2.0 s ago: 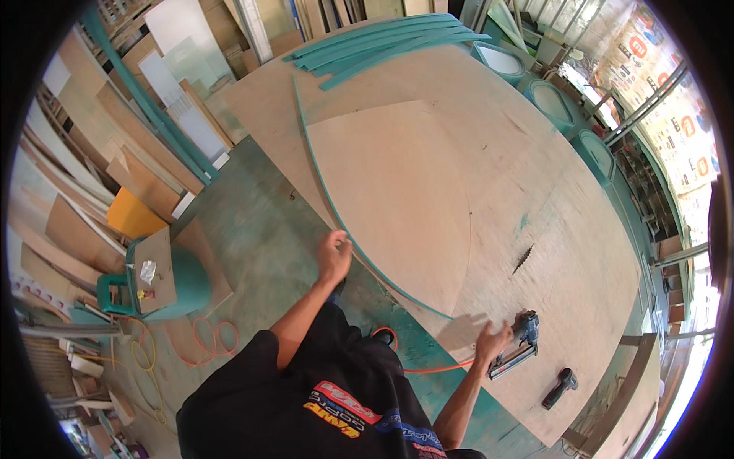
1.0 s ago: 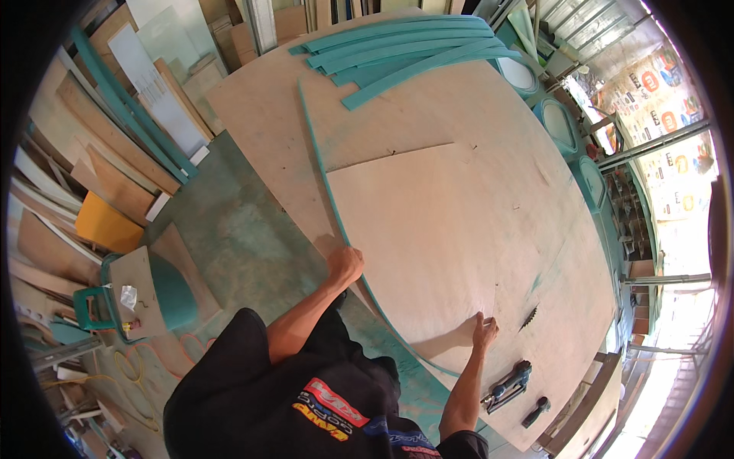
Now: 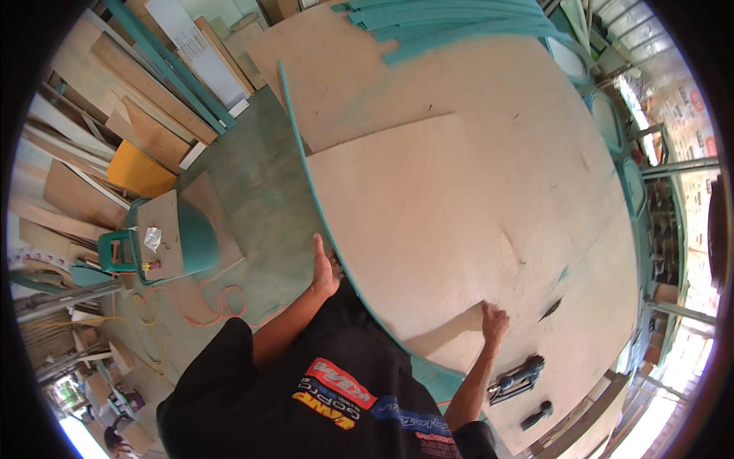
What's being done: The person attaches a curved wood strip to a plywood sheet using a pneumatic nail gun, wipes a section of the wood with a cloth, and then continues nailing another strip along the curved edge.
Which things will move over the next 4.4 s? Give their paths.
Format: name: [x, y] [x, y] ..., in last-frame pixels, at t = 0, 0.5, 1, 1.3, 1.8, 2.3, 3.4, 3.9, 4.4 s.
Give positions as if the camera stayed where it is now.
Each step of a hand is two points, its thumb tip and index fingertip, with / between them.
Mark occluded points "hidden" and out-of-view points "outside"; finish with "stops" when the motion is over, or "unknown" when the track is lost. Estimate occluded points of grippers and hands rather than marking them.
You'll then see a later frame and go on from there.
curved plywood panel with teal edging: [404, 224] [408, 235] [412, 235] [415, 248] [417, 246] [413, 255] [462, 204] [585, 336] [541, 429]
left hand: [318, 235]/[346, 244] [304, 191]/[312, 203] [320, 221]/[332, 226] [310, 213]/[325, 224] [307, 161]/[309, 167] [298, 166]/[302, 173] [313, 118]/[319, 121] [647, 345]/[667, 236] [554, 395]/[560, 367]
right hand: [482, 304]/[495, 314] [461, 389]/[445, 384] [413, 352]/[404, 334] [441, 370]/[431, 357] [453, 362]/[446, 361] [453, 372]/[451, 370] [501, 329]/[495, 328] [489, 417]/[493, 396] [418, 440]/[435, 420]

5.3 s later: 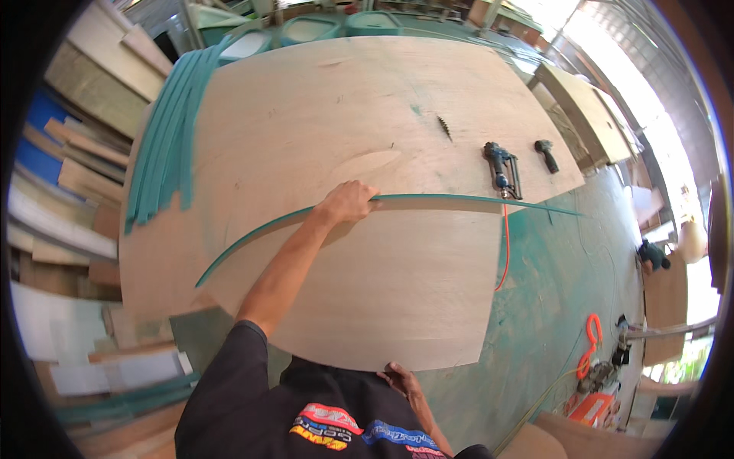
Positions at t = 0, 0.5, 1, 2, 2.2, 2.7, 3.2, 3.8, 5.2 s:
curved plywood panel with teal edging: [373, 275] [334, 235] [349, 225] [330, 213] [348, 208] [344, 206] [321, 219] [304, 220] [300, 227]
long loose teal strip: [193, 115] [193, 115] [193, 115] [193, 115] [193, 115] [193, 115] [193, 115] [193, 115] [143, 155]
left hand: [376, 205]/[373, 199] [313, 170]/[309, 172] [322, 172]/[318, 174] [332, 155]/[333, 156] [326, 157]/[331, 153] [301, 242]/[295, 224] [280, 266]/[259, 251] [269, 262]/[260, 269] [204, 331]/[202, 331]
right hand: [392, 366]/[386, 357] [379, 307]/[376, 305] [387, 297]/[382, 298] [370, 287]/[361, 288] [371, 286]/[362, 288] [369, 280]/[358, 284] [367, 276]/[354, 290] [361, 311]/[366, 320] [179, 263]/[195, 242]

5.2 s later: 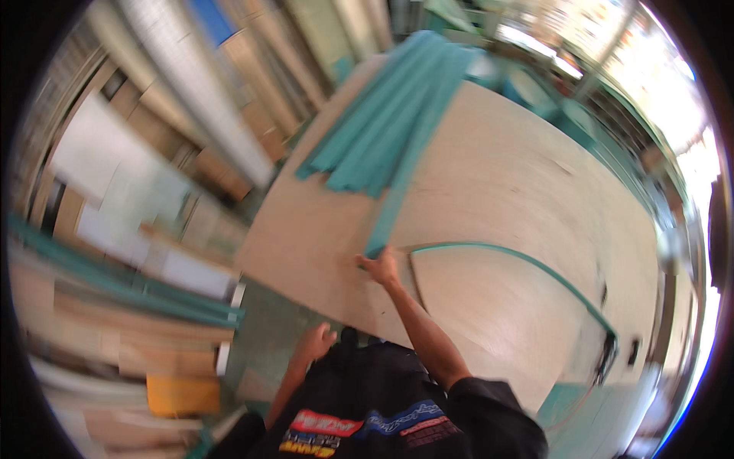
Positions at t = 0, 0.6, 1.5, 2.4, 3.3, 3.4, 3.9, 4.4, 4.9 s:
long loose teal strip: [420, 143] [433, 160] hidden [412, 190] stops
white plastic glue bag: hidden hidden [252, 446] [239, 415] [318, 438] [316, 437] [345, 393] [401, 399] [398, 342]
left hand: [336, 335]/[329, 328] [339, 361]/[333, 358] [247, 445]/[256, 456] [254, 420]/[248, 417] [333, 440]/[324, 424] [331, 442]/[323, 424] [349, 402]/[340, 394] [361, 402]/[359, 382] [332, 365]/[327, 356]
right hand: [357, 257]/[383, 248] [388, 252]/[413, 247] [344, 398]/[348, 399] [226, 415]/[226, 402] [317, 434]/[312, 421] [315, 432]/[312, 418] [333, 398]/[339, 384] [419, 378]/[417, 375] [408, 319]/[412, 320]

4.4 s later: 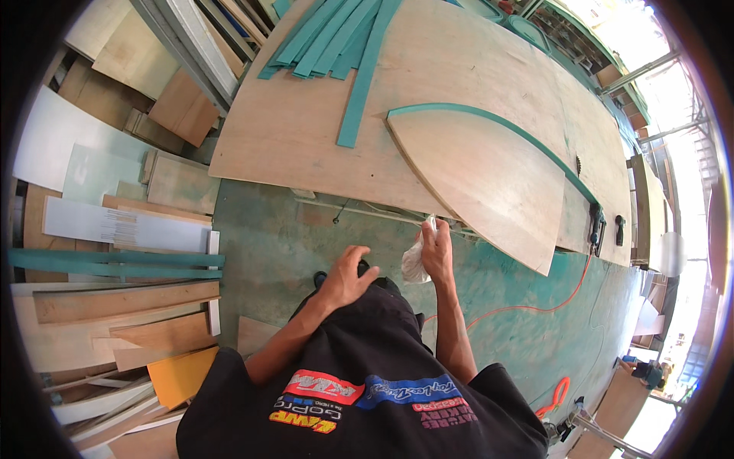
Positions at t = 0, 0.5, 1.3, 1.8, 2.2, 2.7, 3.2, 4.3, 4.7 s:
white plastic glue bag: [417, 255] [393, 197] [373, 161] [369, 157] [370, 158] [372, 160] [369, 157] [378, 178] [383, 187]
left hand: [377, 269]/[366, 249] [330, 252]/[323, 246] [307, 134]/[305, 138] [305, 127]/[299, 127] [307, 128]/[298, 128] [307, 129]/[298, 129] [306, 129]/[297, 129] stops
right hand: [428, 221]/[424, 224] [396, 170]/[399, 172] [387, 133]/[396, 136] [386, 129]/[393, 135] [388, 131]/[395, 137] [391, 134]/[397, 140] [390, 133]/[395, 140] [403, 157]/[404, 162] [408, 168]/[409, 173]

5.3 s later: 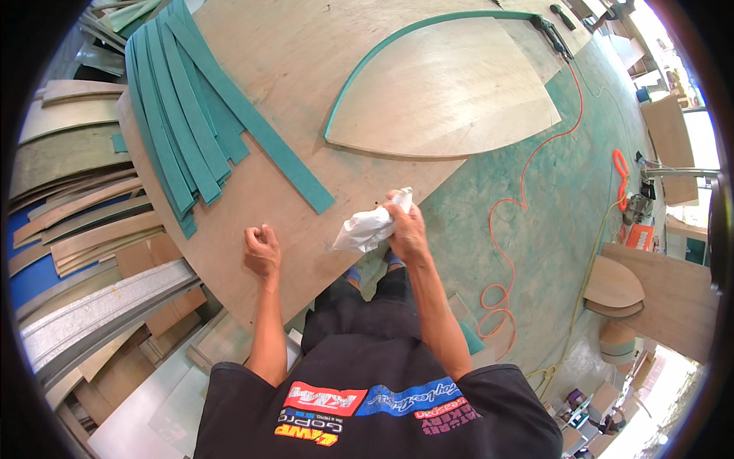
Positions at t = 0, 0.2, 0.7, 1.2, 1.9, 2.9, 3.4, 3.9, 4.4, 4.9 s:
white plastic glue bag: [372, 225] [374, 225] [379, 204] [383, 197] [417, 202] [471, 198] [489, 232] [489, 195] [469, 152] [458, 147]
left hand: [264, 226]/[258, 236] [263, 226]/[258, 236] [264, 227]/[259, 237] [264, 227]/[259, 238] [262, 228]/[257, 238] [296, 258]/[296, 261] [487, 243]/[490, 245] [509, 205]/[503, 203] [462, 278]/[460, 274] [461, 314]/[464, 312]
right hand: [392, 193]/[385, 195] [378, 186]/[374, 196] [371, 163]/[377, 175] [370, 162]/[380, 170] [404, 165]/[414, 174] [454, 168]/[462, 171] [477, 219]/[471, 214] [487, 209]/[478, 182] [473, 158]/[467, 139] [458, 153]/[453, 136]

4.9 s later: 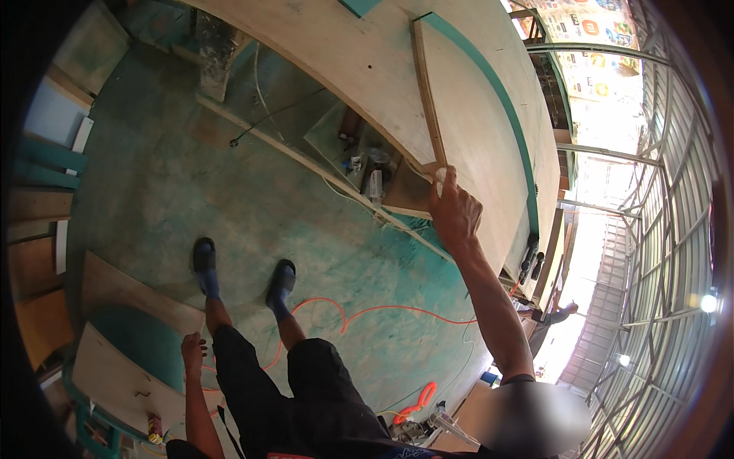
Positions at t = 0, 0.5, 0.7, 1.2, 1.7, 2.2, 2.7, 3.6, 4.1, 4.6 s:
white plastic glue bag: [440, 180] [443, 192] [442, 187] [444, 197] [451, 221] [462, 247] [472, 272] [477, 284] [471, 274] [477, 286]
left hand: [195, 332]/[198, 335] [193, 332]/[195, 334] [191, 335]/[194, 338] [194, 330]/[196, 332] [195, 329]/[197, 333] [205, 340]/[206, 342] [227, 359]/[228, 359] [235, 375]/[234, 375] [246, 369]/[244, 370] [242, 369]/[240, 370]
right hand: [435, 182]/[450, 168] [440, 198]/[454, 186] [437, 191]/[450, 182] [440, 200]/[454, 190] [449, 232]/[462, 216] [466, 257]/[471, 242] [476, 279]/[480, 264] [479, 289]/[483, 279] [474, 282]/[480, 270] [480, 295]/[484, 284]

